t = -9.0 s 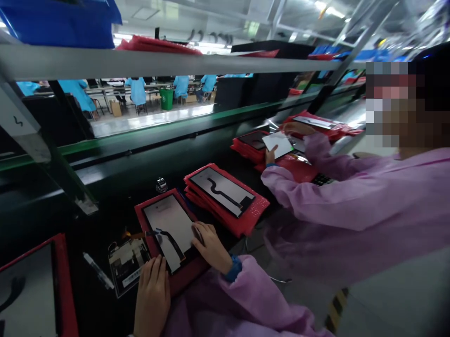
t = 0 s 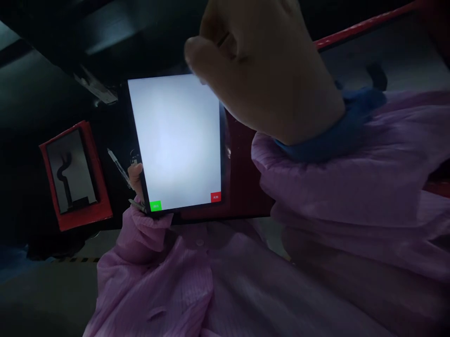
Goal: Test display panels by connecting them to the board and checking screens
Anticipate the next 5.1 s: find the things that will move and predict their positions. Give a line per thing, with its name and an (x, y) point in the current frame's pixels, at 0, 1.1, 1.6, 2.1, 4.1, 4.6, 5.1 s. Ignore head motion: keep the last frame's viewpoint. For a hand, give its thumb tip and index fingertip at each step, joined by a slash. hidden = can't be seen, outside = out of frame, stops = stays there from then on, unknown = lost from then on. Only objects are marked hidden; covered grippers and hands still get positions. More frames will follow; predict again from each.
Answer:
display panel with black flex cable: (179, 142) (171, 144) (171, 143) (172, 142) (174, 148) (170, 150) (215, 158)
left hand: (137, 157)/(147, 152) (122, 158)/(145, 148) (123, 156)/(140, 147) (123, 159)/(143, 149) (133, 156)/(155, 145) (136, 148)/(165, 144) (191, 179)/(198, 154)

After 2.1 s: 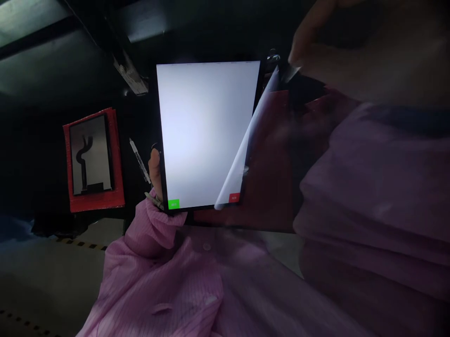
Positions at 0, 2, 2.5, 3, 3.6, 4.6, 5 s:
display panel with black flex cable: (206, 137) (204, 144) (204, 145) (263, 158) (249, 163) (241, 168) (239, 169)
left hand: (154, 147)/(173, 140) (164, 145)/(183, 138) (172, 136)/(198, 138) (230, 177)/(238, 152) (178, 186)/(186, 170) (201, 205)/(206, 185) (195, 199)/(203, 178)

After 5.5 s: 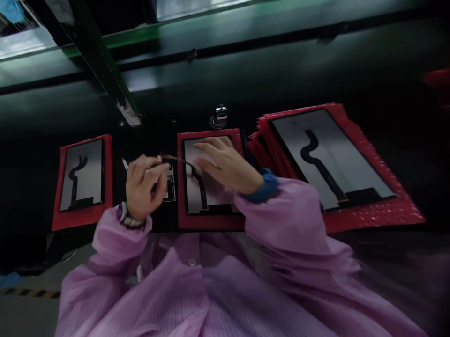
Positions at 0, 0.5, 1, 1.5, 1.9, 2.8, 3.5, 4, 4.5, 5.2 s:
display panel with black flex cable: (210, 176) (210, 176) (210, 176) (210, 176) (210, 176) (218, 162) (108, 170) (77, 176) (105, 169) (105, 169)
red bubble-wrap sleeve: (212, 182) (212, 182) (212, 182) (212, 182) (212, 182) (214, 167) (113, 175) (80, 182) (107, 173) (107, 173)
red bubble-wrap sleeve: (336, 168) (336, 168) (336, 168) (336, 168) (336, 168) (336, 168) (336, 168) (336, 168) (336, 168) (322, 161)
orange test ribbon cable: (166, 157) (175, 164) (178, 166) (178, 166) (173, 159) (160, 141) stops
left hand: (166, 178)/(173, 167) (179, 167)/(178, 169) (182, 170)/(180, 176) (181, 168)/(179, 175) (164, 153)/(162, 149) (189, 172)/(180, 141) (87, 183)/(84, 184) (52, 186)/(46, 192) (182, 201)/(183, 194) (211, 206)/(219, 206)
right hand: (195, 162)/(191, 153) (183, 167)/(186, 174) (186, 172)/(188, 174) (183, 170)/(186, 174) (195, 150)/(194, 159) (244, 107)/(238, 114) (217, 124)/(211, 131) (212, 129)/(207, 132) (198, 148)/(193, 150) (301, 204)/(310, 200)

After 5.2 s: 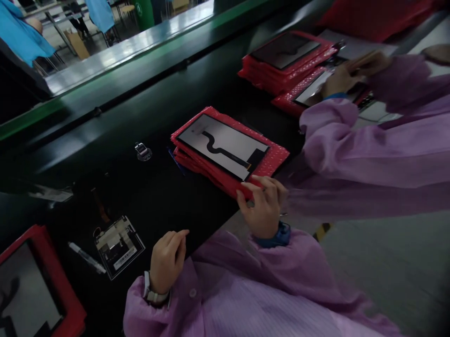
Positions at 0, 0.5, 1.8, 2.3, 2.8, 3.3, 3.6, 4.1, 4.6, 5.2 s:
display panel with black flex cable: (222, 147) (222, 147) (222, 147) (222, 147) (222, 147) (167, 208) (168, 205) stops
red bubble-wrap sleeve: (229, 153) (228, 154) (174, 209) stops
orange test ribbon cable: (100, 206) (100, 206) (100, 206) (100, 206) (100, 206) (100, 206) (100, 206) (100, 206) (100, 206) (76, 214)
left hand: (183, 238)/(190, 232) (194, 228)/(199, 223) (177, 274)/(181, 255) (212, 289)/(216, 288) (194, 280)/(213, 288) (182, 252)/(165, 235) (176, 254)/(166, 235) (181, 252)/(160, 235) (107, 215)/(104, 214) (93, 209)/(98, 210)

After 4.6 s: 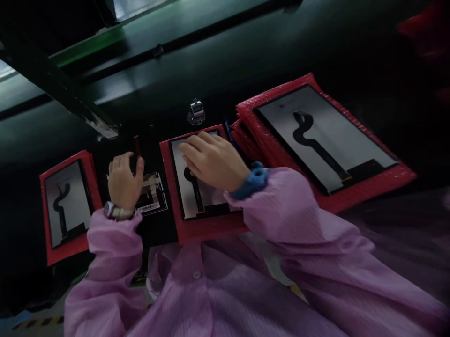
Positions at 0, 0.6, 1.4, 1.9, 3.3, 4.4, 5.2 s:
orange test ribbon cable: (137, 150) (118, 150) (133, 151) hidden (163, 178) (165, 179) (159, 176)
left hand: (142, 162)/(139, 160) (131, 152)/(135, 154) (133, 154)/(141, 158) unknown
right hand: (189, 158)/(184, 156) (192, 174)/(190, 159) (195, 183)/(185, 153) (183, 172)/(170, 148) (172, 181)/(176, 186) (172, 181)/(176, 186) (171, 177)/(173, 181)

